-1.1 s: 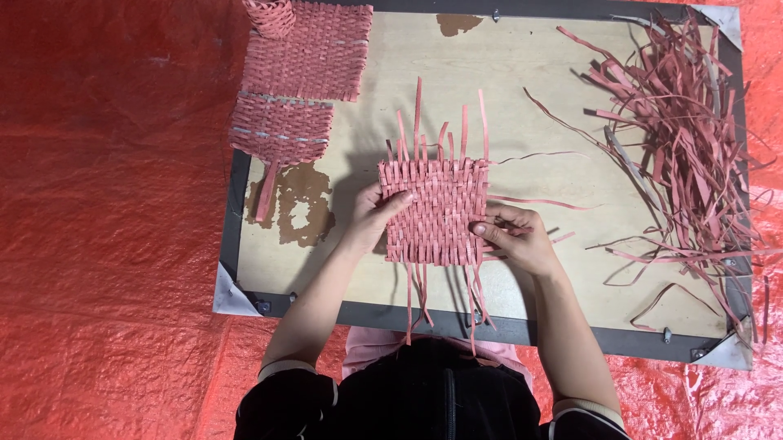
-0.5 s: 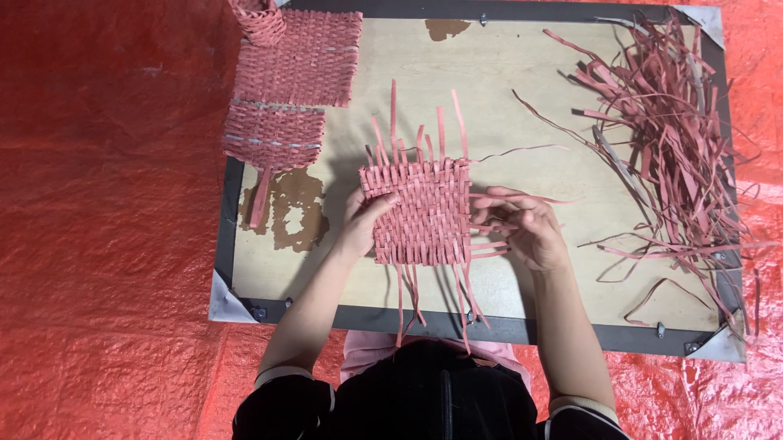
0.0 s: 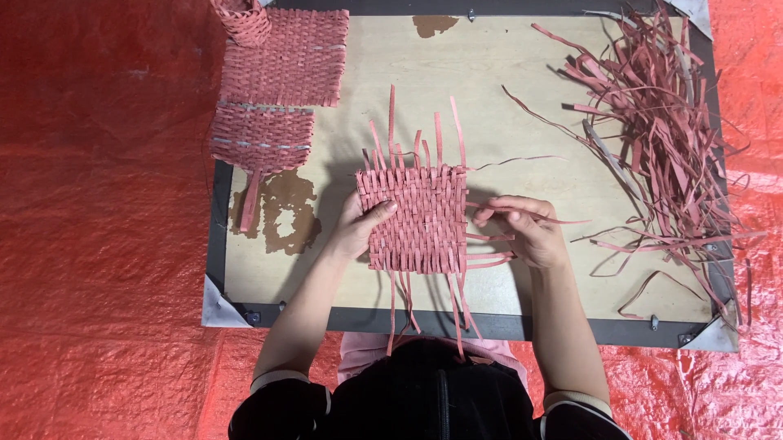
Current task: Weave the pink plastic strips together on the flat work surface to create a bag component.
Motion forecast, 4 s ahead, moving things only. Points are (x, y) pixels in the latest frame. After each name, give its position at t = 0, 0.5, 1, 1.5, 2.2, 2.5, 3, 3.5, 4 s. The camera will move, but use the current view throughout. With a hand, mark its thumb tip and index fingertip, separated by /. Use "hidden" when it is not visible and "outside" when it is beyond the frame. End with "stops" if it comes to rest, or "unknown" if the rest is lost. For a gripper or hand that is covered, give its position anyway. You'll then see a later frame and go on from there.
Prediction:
small pink woven panel with loose strip ends: (415, 219) (422, 229) (420, 207) (421, 206) (425, 198) stops
left hand: (395, 204)/(390, 186) (402, 210)/(401, 189) (404, 187)/(369, 152) (459, 247)/(461, 218) (460, 240)/(467, 215) (460, 241)/(466, 216) (460, 242)/(461, 224) stops
right hand: (511, 216)/(492, 200) (509, 229)/(498, 226) (486, 203)/(483, 206) (480, 194)/(474, 194) (465, 193)/(485, 203) (468, 201)/(480, 206) (468, 211)/(474, 211) (468, 208)/(474, 211) (471, 197)/(472, 193)

